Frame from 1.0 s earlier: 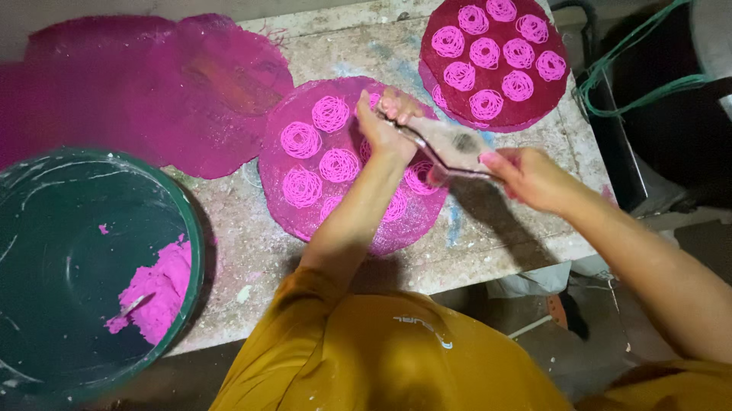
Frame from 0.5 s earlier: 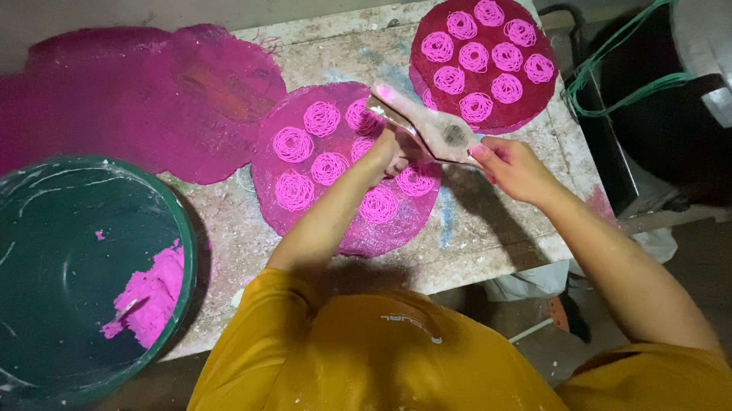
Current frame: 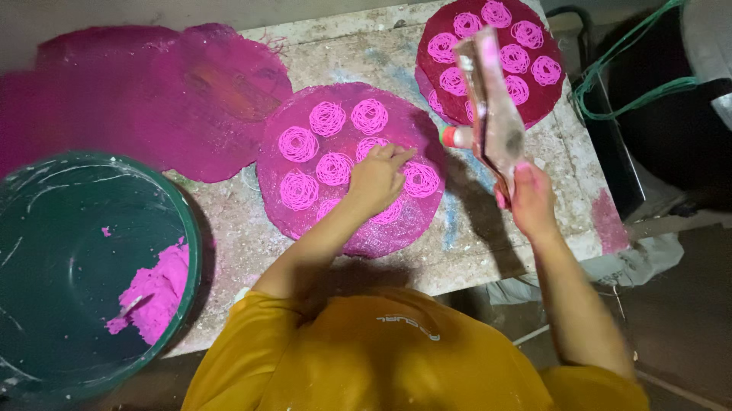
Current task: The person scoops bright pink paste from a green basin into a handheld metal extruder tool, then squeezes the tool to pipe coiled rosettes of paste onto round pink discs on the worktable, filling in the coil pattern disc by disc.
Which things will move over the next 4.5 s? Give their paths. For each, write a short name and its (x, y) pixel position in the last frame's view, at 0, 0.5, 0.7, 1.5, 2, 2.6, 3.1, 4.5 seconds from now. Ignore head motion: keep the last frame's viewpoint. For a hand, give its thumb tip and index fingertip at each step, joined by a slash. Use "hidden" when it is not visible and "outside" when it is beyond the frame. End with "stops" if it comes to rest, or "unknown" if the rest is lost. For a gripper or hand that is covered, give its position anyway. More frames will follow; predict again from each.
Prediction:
handheld metal extruder press: (494, 120) (533, 177) (528, 167) (511, 171) (513, 180) (305, 313) (145, 309) (11, 316)
small metal spatula: (132, 307) (132, 307) (132, 307) (132, 307) (132, 307) (132, 307) hidden (156, 215)
left hand: (399, 173)/(413, 150) (369, 175)/(375, 154) (281, 210)/(256, 185) (273, 103)/(269, 100) (266, 105)/(251, 97) (310, 304)/(339, 245) (112, 327)/(131, 286) (51, 302)/outside
right hand: (523, 162)/(498, 180) (537, 219)/(505, 215) (502, 204)/(494, 207) (481, 184)/(489, 182) (479, 194)/(483, 195) (347, 302)/(338, 243) (239, 312)/(230, 280) (199, 284)/(200, 278)

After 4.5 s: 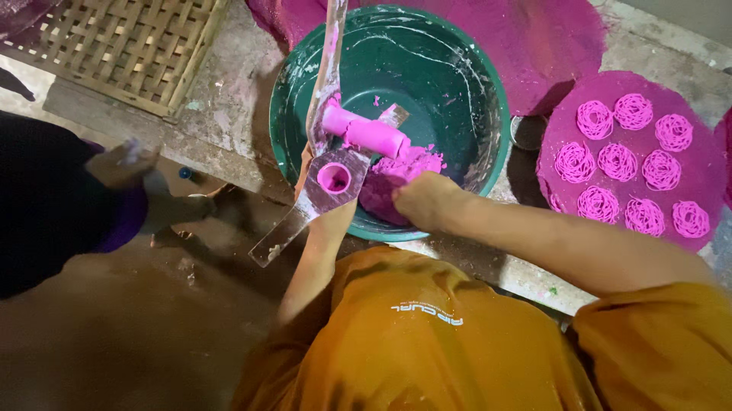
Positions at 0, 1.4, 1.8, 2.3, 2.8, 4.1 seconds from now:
handheld metal extruder press: (334, 154) (389, 128) (356, 93) (490, 148) (550, 265) outside
pink disc with paste rosettes: (631, 162) (631, 162) (631, 162) (631, 162) (631, 162) (606, 165)
small metal spatula: (395, 123) (443, 157) (406, 136) (372, 180) stops
left hand: (363, 161)/(331, 136) (406, 147)/(395, 98) (376, 118)/(346, 69) (443, 204)/(463, 192) (541, 279)/(558, 250) (541, 224)/(526, 205)
right hand: (416, 210)/(414, 204) (509, 183)/(488, 160) (442, 168)/(435, 141) (598, 152)/(606, 47) (593, 302)/(627, 276) outside

